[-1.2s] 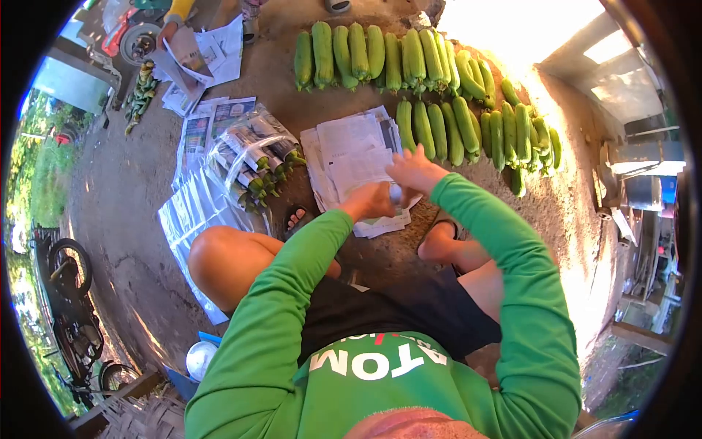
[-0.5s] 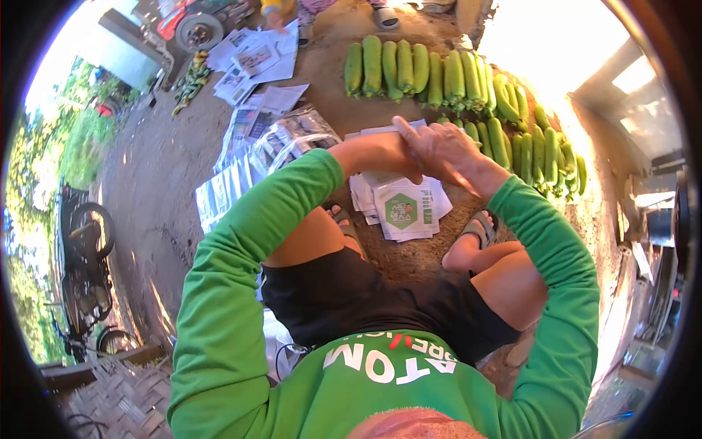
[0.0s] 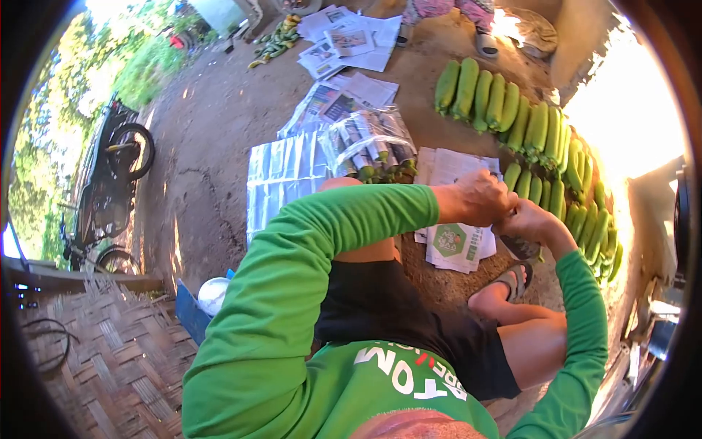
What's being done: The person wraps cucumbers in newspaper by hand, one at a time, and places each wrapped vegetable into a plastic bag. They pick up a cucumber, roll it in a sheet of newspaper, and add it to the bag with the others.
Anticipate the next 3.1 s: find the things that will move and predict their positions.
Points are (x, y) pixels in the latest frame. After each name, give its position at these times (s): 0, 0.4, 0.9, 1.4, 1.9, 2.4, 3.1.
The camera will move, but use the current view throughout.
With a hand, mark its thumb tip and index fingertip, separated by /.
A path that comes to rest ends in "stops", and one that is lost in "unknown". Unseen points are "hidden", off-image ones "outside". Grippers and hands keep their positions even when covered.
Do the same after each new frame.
newspaper-wrapped cucumber: (514, 235) (493, 202) (508, 200) (519, 187) (536, 184) (468, 161) (410, 163)
left hand: (495, 213)/(500, 202) (476, 224)/(481, 211) (480, 213)/(493, 196) (499, 211)/(495, 173) (534, 175)/(523, 153) (449, 142)/(458, 136) (393, 134)/(391, 136)
right hand: (496, 231)/(495, 218) (497, 221)/(499, 190) (515, 215)/(512, 184) (529, 208)/(521, 167) (547, 193)/(540, 169) (486, 187)/(484, 152) (418, 190)/(425, 179)

